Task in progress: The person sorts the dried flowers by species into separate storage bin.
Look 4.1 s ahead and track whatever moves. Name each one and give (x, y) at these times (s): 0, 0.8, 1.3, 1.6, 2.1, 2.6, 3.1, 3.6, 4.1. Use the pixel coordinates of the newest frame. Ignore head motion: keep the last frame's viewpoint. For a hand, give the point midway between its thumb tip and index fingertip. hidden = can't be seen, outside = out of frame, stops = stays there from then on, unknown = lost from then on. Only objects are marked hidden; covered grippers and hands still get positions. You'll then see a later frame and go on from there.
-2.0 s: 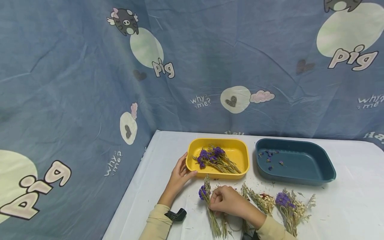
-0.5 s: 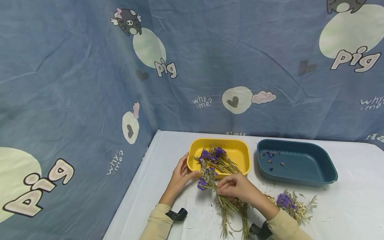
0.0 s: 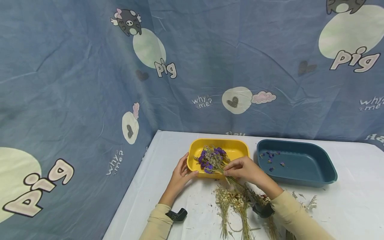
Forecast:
purple dried flower bunch: (220, 169) (215, 161) (214, 165) stops
right hand: (217, 171) (214, 161) (214, 168) (215, 167) (222, 160) (232, 157) (247, 163) (260, 178) (271, 200)

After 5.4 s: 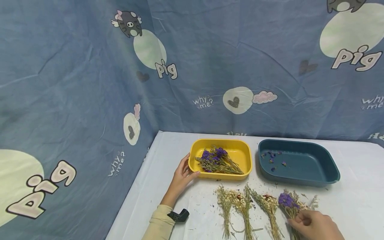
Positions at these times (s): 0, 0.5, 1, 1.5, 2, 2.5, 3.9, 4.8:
purple dried flower bunch: (291, 211) (290, 209) (287, 206) (288, 203) (282, 202) (271, 191) (238, 159) (219, 164)
right hand: (284, 223) (282, 220) (282, 216) (284, 212) (279, 208) (269, 195) (238, 162) (219, 165)

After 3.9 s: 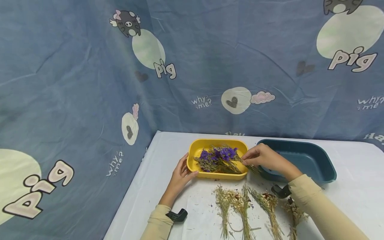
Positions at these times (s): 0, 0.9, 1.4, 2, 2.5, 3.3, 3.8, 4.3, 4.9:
purple dried flower bunch: (236, 159) (218, 164) (215, 167) stops
left hand: (188, 161) (188, 161) (188, 161) (188, 161) (188, 161) (182, 160) (188, 178) (212, 202) (218, 211)
right hand: (236, 161) (218, 165) (216, 168) (216, 166) (229, 154) (301, 149) (323, 165) unknown

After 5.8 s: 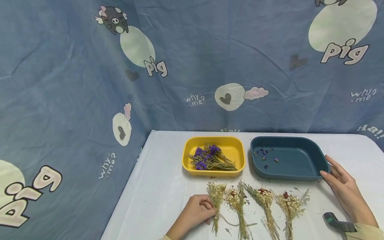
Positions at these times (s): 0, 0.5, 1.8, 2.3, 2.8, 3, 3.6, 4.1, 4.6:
left hand: (211, 209) (212, 208) (209, 199) (212, 205) (209, 202) (210, 203) (210, 202) (213, 203) (213, 202)

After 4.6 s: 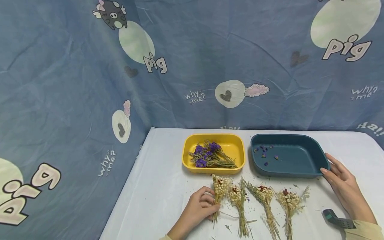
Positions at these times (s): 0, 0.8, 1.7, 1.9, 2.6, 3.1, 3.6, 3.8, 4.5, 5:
cream dried flower bunch: (220, 193) (217, 188) (231, 179) (236, 175) (254, 157) (267, 148) (278, 145) (281, 147) (283, 154) (283, 154)
left hand: (213, 199) (209, 193) (220, 182) (224, 177) (241, 159) (254, 151) (264, 147) (267, 149) (269, 155) (269, 155)

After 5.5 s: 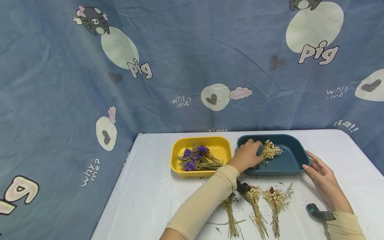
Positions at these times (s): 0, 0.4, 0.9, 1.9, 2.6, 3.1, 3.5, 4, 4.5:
cream dried flower bunch: (229, 205) (229, 205) (229, 205) (229, 205) (229, 203) (226, 201) (225, 199) (225, 197) (224, 195)
left hand: (257, 151) (253, 147) (239, 151) (225, 197) (224, 215) (219, 212) (217, 207) (216, 202) (215, 200)

